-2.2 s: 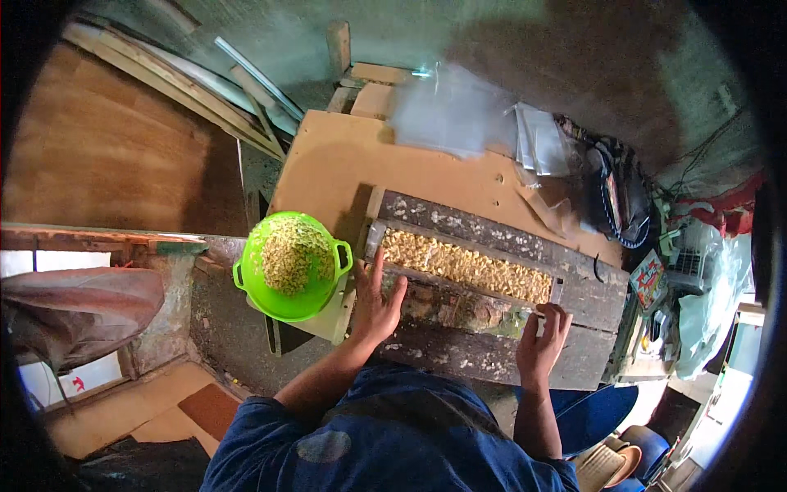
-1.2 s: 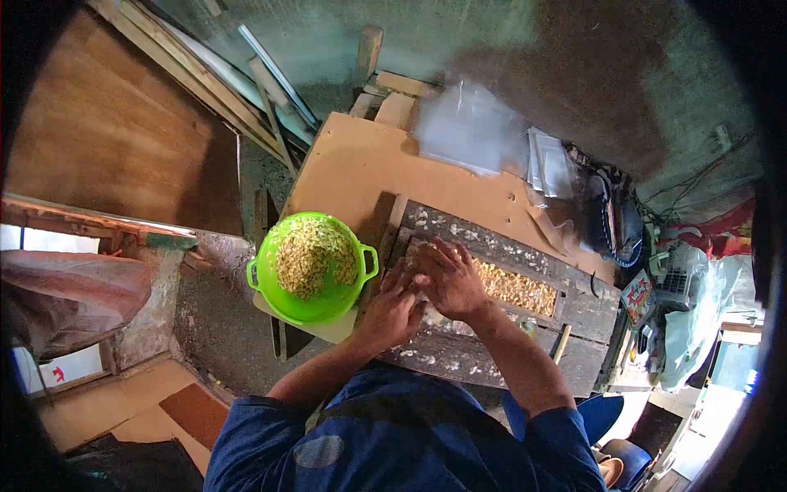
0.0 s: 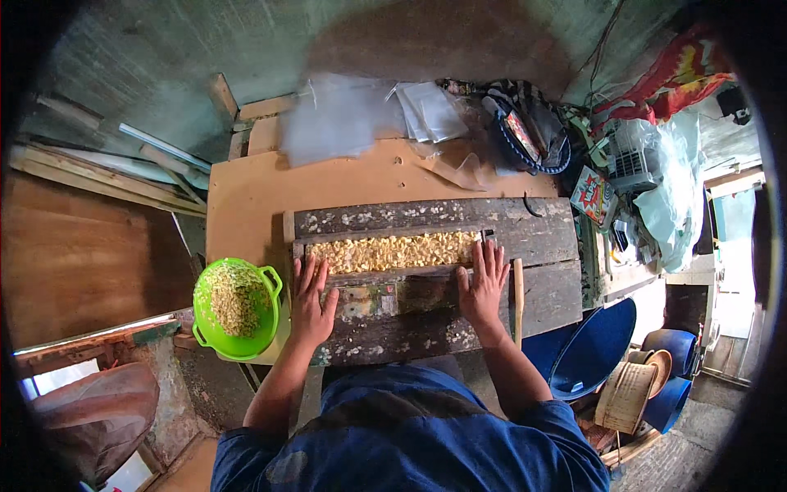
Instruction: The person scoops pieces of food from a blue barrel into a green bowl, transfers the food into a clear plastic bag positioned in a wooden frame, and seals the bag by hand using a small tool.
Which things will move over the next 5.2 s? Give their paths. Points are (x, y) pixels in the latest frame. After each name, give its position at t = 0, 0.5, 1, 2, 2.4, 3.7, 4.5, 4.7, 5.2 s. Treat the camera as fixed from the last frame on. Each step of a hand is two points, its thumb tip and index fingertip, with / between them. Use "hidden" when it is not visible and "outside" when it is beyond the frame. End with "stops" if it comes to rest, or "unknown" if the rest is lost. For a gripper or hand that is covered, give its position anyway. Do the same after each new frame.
left hand: (336, 290)/(325, 261) (332, 288)/(324, 263) (320, 270)/(323, 261) (316, 269)/(317, 267) (315, 280)/(316, 278) (311, 262)/(313, 257) (315, 268)/(314, 261) (316, 267)/(313, 258) (348, 291)/(322, 266)
right hand: (460, 271)/(479, 243) (453, 281)/(471, 246) (481, 258)/(475, 247) (481, 257)/(480, 249) (484, 266)/(478, 251) (483, 246)/(483, 237) (346, 281)/(333, 265) (344, 269)/(336, 259) (341, 255)/(328, 225)

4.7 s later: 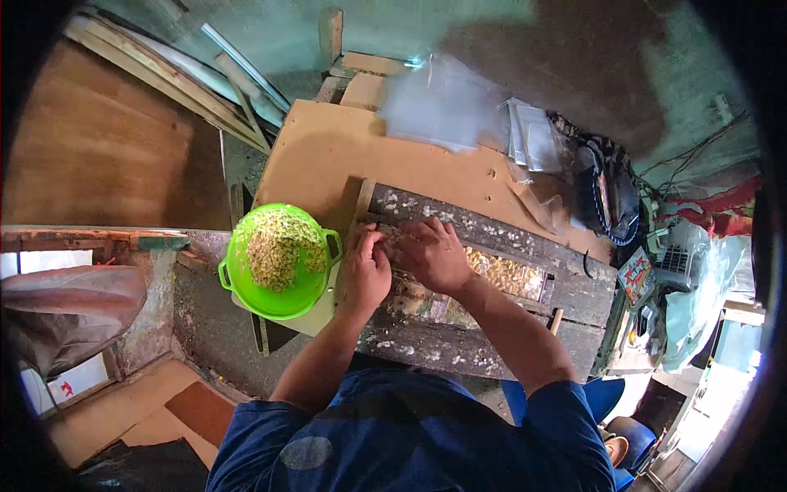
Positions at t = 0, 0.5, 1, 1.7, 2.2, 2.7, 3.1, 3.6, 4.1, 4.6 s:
left hand: (378, 247)/(379, 236) (402, 283)/(385, 248) (403, 273)/(389, 236) (422, 263)/(423, 231) (465, 268)/(473, 246) (466, 270)/(477, 260) (462, 273)/(468, 252) (423, 256)/(429, 244) (425, 256)/(429, 242) (444, 261)/(450, 250)
right hand: (406, 259)/(402, 246) (407, 244)/(408, 209) (409, 248)/(406, 235) (459, 294)/(457, 278) (521, 302)/(533, 273) (522, 286)/(530, 269) (497, 284)/(504, 262) (503, 280)/(503, 267) (521, 284)/(526, 268) (529, 285)/(529, 274)

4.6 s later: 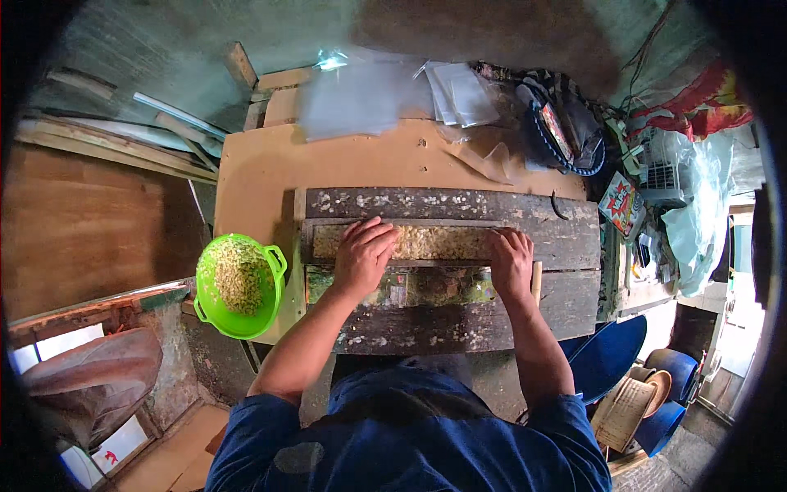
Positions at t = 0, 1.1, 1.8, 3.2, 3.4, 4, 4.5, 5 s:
small curved black sealing tool: (556, 208) (556, 208) (553, 203) (563, 237) (544, 267) (489, 286) (477, 288) (459, 274)
left hand: (394, 245)/(397, 233) (401, 261)/(404, 240) (410, 274)/(416, 248) (412, 278)/(417, 250) (412, 279)/(417, 250) (410, 288)/(413, 254) stops
right hand: (495, 246)/(491, 235) (456, 260)/(444, 247) (559, 214)/(563, 206) (569, 248)/(572, 240) (553, 279)/(555, 272) (496, 305)/(500, 291) (484, 307)/(487, 296) (469, 295)/(473, 282)

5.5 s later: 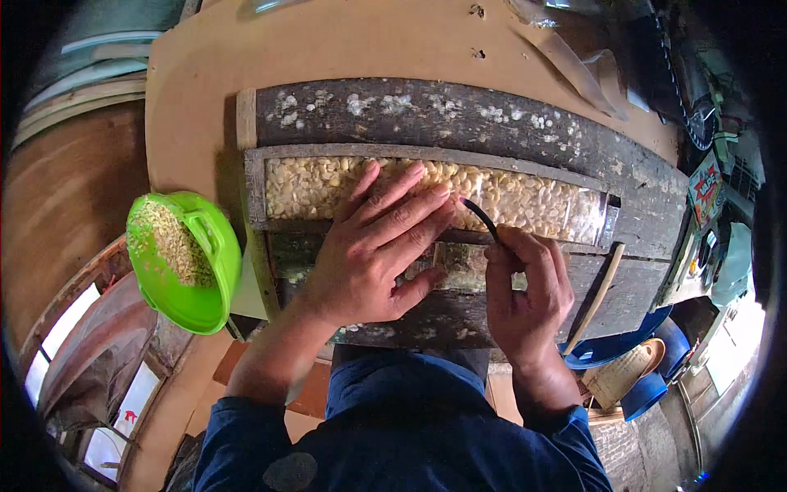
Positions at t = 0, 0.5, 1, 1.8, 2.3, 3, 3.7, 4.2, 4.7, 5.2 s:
small curved black sealing tool: (484, 218) (516, 234) (539, 259) (579, 264) (589, 263) (589, 257) (586, 241) (599, 244) (597, 247) (574, 235)
left hand: (433, 270)/(450, 211) (438, 269)/(452, 210) (445, 264)/(445, 206) (507, 285)/(531, 229) (549, 289)/(565, 226) (551, 297)/(563, 229) (550, 304)/(558, 234) (552, 305)/(561, 231) (559, 308)/(562, 228) (536, 309)/(538, 232)
right hand: (499, 250)/(507, 230) (524, 263)/(533, 248) (545, 284)/(554, 271) (576, 288)/(589, 278) (584, 287)/(596, 277) (586, 284)/(597, 273) (588, 268)/(601, 256) (599, 272)/(611, 258) (597, 273)/(608, 261) (578, 262)/(591, 248)

